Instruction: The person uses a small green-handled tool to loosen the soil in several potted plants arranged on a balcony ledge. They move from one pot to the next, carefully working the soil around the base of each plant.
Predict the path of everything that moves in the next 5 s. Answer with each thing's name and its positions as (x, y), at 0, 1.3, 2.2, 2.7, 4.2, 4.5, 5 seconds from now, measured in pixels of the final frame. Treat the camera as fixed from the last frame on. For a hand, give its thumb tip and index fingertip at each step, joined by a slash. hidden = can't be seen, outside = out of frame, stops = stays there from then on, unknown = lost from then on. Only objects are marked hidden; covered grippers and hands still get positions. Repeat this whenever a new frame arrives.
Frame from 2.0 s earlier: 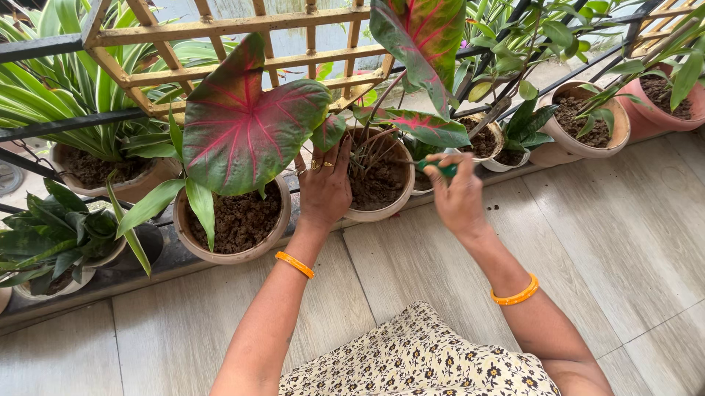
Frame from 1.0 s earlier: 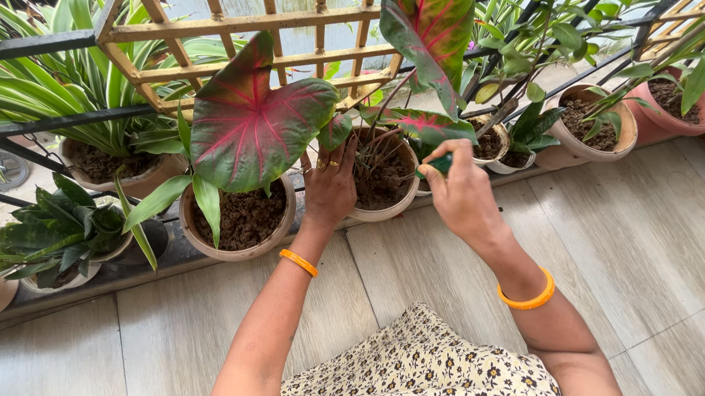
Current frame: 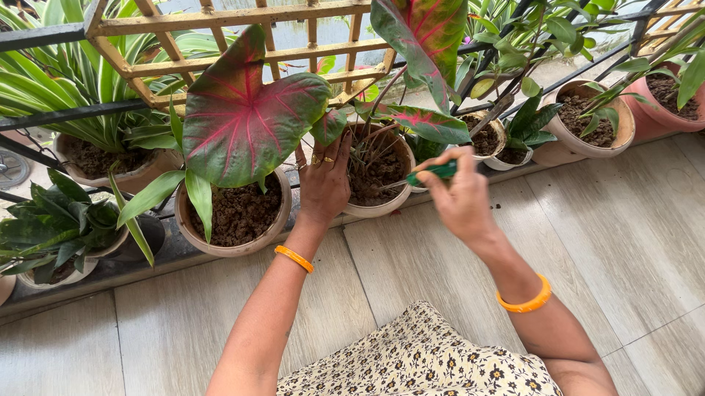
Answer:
green-handled screwdriver: (414, 179) (351, 192) (368, 191) (396, 187) (408, 189) (409, 191) (410, 178)
left hand: (339, 165)/(347, 132) (317, 161)/(340, 141) (318, 168)/(342, 152) (328, 176)/(347, 150) stops
right hand: (422, 170)/(440, 161) (359, 210)/(360, 207) (374, 195)/(381, 187) (407, 182)/(421, 174) (405, 196)/(416, 187) (423, 189)/(436, 182) (419, 183)/(431, 179)

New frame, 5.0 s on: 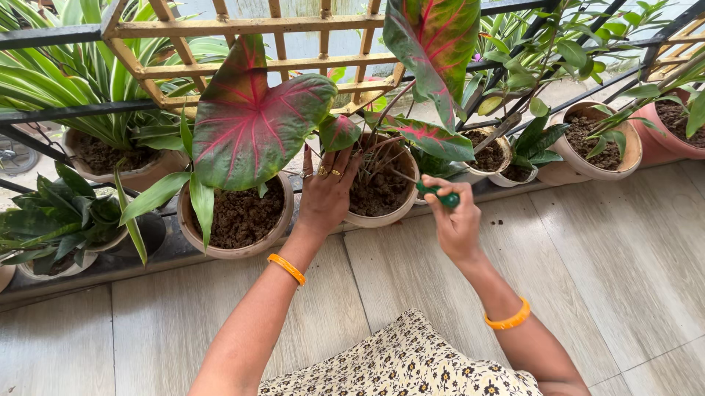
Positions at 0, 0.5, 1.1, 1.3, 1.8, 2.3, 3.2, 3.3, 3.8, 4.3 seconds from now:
green-handled screwdriver: (421, 187) (448, 174) (426, 172) (434, 165) (425, 163) (427, 166) (428, 182) (424, 186) (420, 194) (437, 177)
right hand: (430, 193)/(442, 189) (459, 182)/(475, 180) (448, 175)/(459, 172) (459, 168)/(470, 166) (447, 164)/(459, 162) (445, 172)/(457, 168) (432, 189)/(447, 185) (427, 191)/(442, 187) (426, 194)/(443, 186) (437, 169)/(455, 159)

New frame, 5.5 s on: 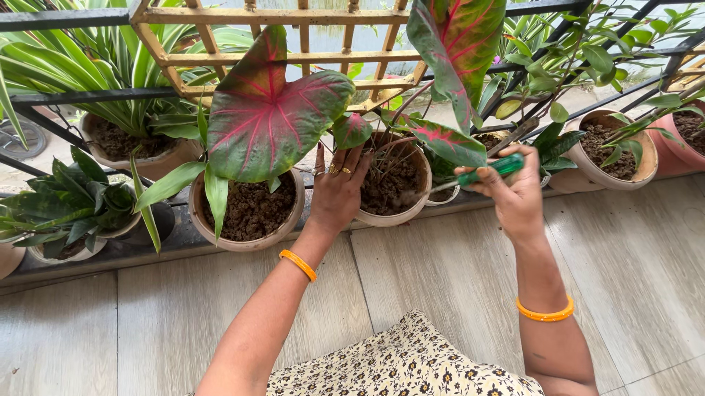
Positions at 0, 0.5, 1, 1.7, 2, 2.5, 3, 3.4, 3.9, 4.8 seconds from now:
green-handled screwdriver: (463, 180) (445, 186) (432, 189) (441, 185) (443, 177) (456, 183) (451, 182) (442, 181) (445, 182) (455, 178)
right hand: (486, 167)/(501, 156) (470, 172)/(481, 159) (454, 175)/(466, 163) (466, 171)/(477, 161) (467, 167)/(480, 157) (476, 172)/(492, 158) (471, 170)/(486, 160) (459, 181)/(480, 171) (457, 182)/(478, 175) (470, 181)/(489, 174)

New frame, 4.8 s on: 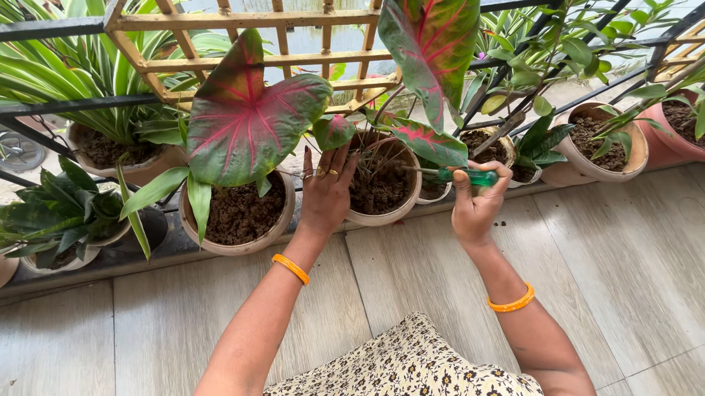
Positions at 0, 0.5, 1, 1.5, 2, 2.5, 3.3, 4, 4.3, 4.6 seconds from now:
green-handled screwdriver: (443, 174) (445, 174) (427, 187) (432, 190) (439, 185) (434, 190) (439, 194) (432, 196) (446, 177) (434, 178)
right hand: (457, 176)/(477, 168) (454, 178)/(474, 172) (428, 187)/(446, 178) (440, 191)/(461, 181) (452, 191)/(475, 180) (448, 196)/(469, 185) (454, 199)/(477, 189) (444, 201)/(465, 191) (457, 177)/(477, 170) (442, 183)/(462, 178)

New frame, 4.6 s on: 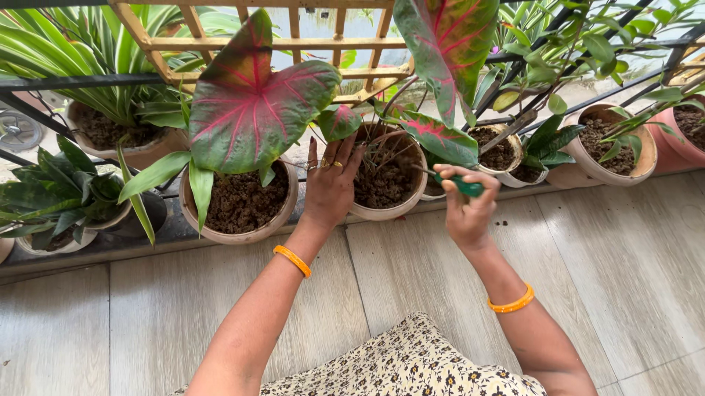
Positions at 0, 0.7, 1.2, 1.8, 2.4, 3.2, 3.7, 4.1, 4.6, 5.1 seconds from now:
green-handled screwdriver: (438, 177) (432, 182) (458, 187) (449, 205) (449, 205) (439, 205) (445, 202) (427, 209) (417, 228) (360, 253)
left hand: (344, 172)/(361, 147) (345, 172)/(361, 148) (347, 170)/(361, 147) (347, 169)/(362, 147) (347, 169)/(362, 145) (345, 168)/(361, 145) (344, 169)/(360, 145) (348, 168)/(363, 142) (349, 182)/(369, 156) (306, 274)/(336, 260)
right hand: (446, 182)/(466, 178) (441, 189)/(460, 185) (477, 191)/(498, 185) (457, 219)/(457, 200) (450, 218)/(457, 207) (448, 219)/(447, 210) (446, 220)/(446, 212) (428, 223)/(434, 214) (424, 243)/(428, 230) (363, 267)/(362, 247)

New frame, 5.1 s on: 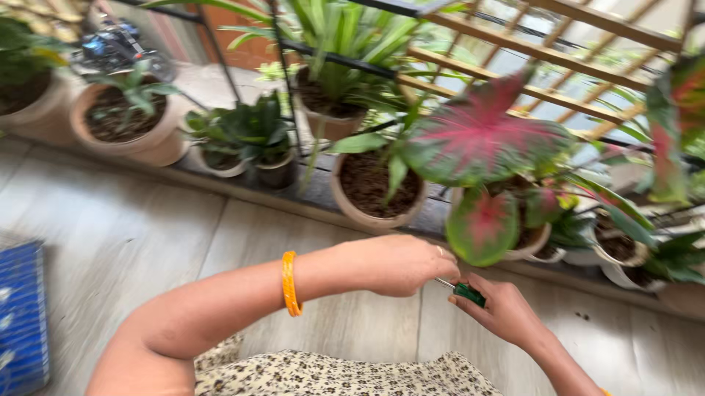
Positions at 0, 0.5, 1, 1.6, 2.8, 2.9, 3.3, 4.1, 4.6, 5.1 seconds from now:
green-handled screwdriver: (454, 287) (398, 248) (289, 183) (206, 122) (205, 125) (204, 122) (202, 115) (204, 111) (209, 107) (207, 105)
left hand: (419, 278)/(448, 280) (280, 213)/(285, 207) (200, 149)/(132, 134) (214, 155)/(142, 132) (214, 154)/(138, 126) (214, 154)/(138, 125) (213, 153)/(139, 125) (216, 156)/(143, 133) stops
right hand: (452, 301)/(457, 283) (407, 266)/(406, 243) (298, 197)/(296, 177) (216, 131)/(215, 119) (209, 130)/(212, 122) (211, 128)/(213, 119) (209, 119)/(212, 113) (213, 115)/(218, 120) (212, 111)/(214, 106) (213, 112)/(217, 108)

